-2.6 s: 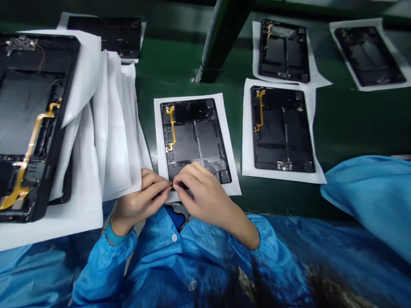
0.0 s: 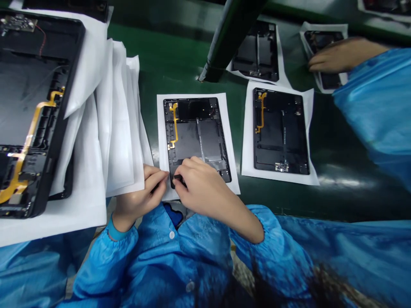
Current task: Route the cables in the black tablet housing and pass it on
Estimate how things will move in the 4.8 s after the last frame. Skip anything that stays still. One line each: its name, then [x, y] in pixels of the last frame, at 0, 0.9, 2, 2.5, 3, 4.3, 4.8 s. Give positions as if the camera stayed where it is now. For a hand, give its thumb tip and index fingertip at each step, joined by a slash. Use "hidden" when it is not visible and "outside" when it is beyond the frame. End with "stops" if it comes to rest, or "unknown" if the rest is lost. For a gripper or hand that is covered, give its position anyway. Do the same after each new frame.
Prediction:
thin black pry stick: [179, 178] [182, 180] [184, 183] [184, 183] [187, 181] [200, 195] [200, 194]
left hand: [164, 180]/[171, 173] [163, 178]/[170, 173] [178, 184]/[171, 186] [180, 184]/[172, 185] [181, 182]/[172, 184] [180, 178]/[172, 183] [178, 178]/[171, 182]
right hand: [175, 178]/[177, 182] [178, 178]/[180, 183] [180, 180]/[180, 184] [181, 180]/[180, 184] [186, 178]/[182, 184] [191, 187]/[186, 185] [191, 186]/[186, 184]

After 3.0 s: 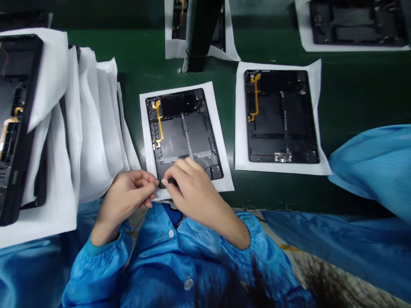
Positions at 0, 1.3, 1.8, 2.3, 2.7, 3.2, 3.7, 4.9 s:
thin black pry stick: [171, 181] [183, 194] [182, 193] [181, 195] stops
right hand: [168, 178]/[166, 184] [174, 187]/[169, 185] [174, 186]/[169, 184] [172, 187]/[167, 185] [172, 188]/[167, 187] stops

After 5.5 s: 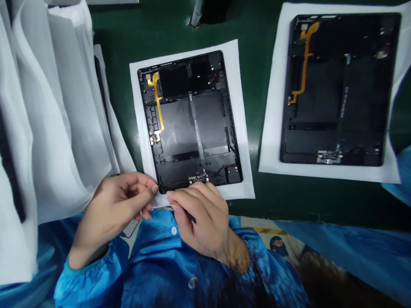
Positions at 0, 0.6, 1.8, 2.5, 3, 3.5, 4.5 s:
thin black pry stick: [185, 211] [187, 207] [188, 211] [188, 209] [187, 209] [189, 213] [191, 217]

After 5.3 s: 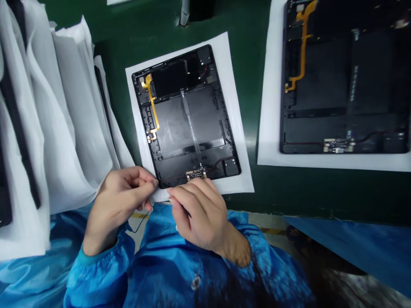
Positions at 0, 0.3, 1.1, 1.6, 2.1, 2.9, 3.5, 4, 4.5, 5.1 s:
thin black pry stick: [183, 207] [184, 207] [176, 198] [185, 205] [193, 210] [191, 214] [191, 214] [213, 196] [218, 190] [182, 184]
left hand: [159, 183]/[156, 184] [160, 182]/[155, 184] [158, 186]/[169, 177] [161, 194]/[167, 182] [160, 193]/[164, 184] [157, 191]/[160, 186] [158, 190]/[161, 183] [170, 193]/[174, 176] [176, 188]/[178, 176] [175, 191]/[176, 181]
right hand: [174, 197]/[168, 195] [173, 198]/[168, 195] [165, 206]/[163, 194] [181, 201]/[171, 190] [188, 198]/[174, 192] [184, 203]/[172, 194] [184, 203]/[172, 194] [208, 190]/[195, 182] [214, 183]/[200, 180] [173, 176]/[167, 183]

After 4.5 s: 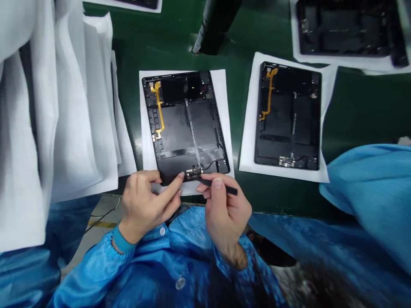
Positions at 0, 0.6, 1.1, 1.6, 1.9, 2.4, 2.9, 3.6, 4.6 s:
thin black pry stick: [217, 186] [187, 179] [185, 177] [191, 178] [196, 174] [203, 172] [207, 173] [208, 173] [209, 181]
right hand: [215, 180]/[201, 177] [179, 172]/[173, 178] [176, 172]/[170, 177] [183, 172]/[178, 178] [188, 170]/[181, 174] [194, 169]/[187, 173] [199, 170]/[191, 173] [200, 168]/[192, 173] [201, 175]/[191, 179]

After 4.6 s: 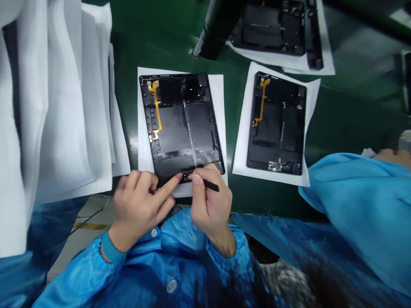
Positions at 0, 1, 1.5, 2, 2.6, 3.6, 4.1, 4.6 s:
black tablet housing with white foam sheet: [181, 127] [181, 127] [181, 127] [186, 127] [187, 123] [191, 132] [181, 137] [177, 131]
thin black pry stick: [205, 183] [182, 195] [194, 191] [200, 190] [228, 181] hidden hidden hidden
left hand: [167, 186]/[180, 173] [142, 188]/[155, 181] [158, 185]/[154, 197] unknown
right hand: [198, 177]/[188, 180] [171, 192]/[161, 187] [181, 184]/[173, 182] [188, 187]/[181, 184] [213, 179]/[208, 173] [265, 175]/[255, 157] [222, 129]/[221, 142] [215, 118]/[215, 117]

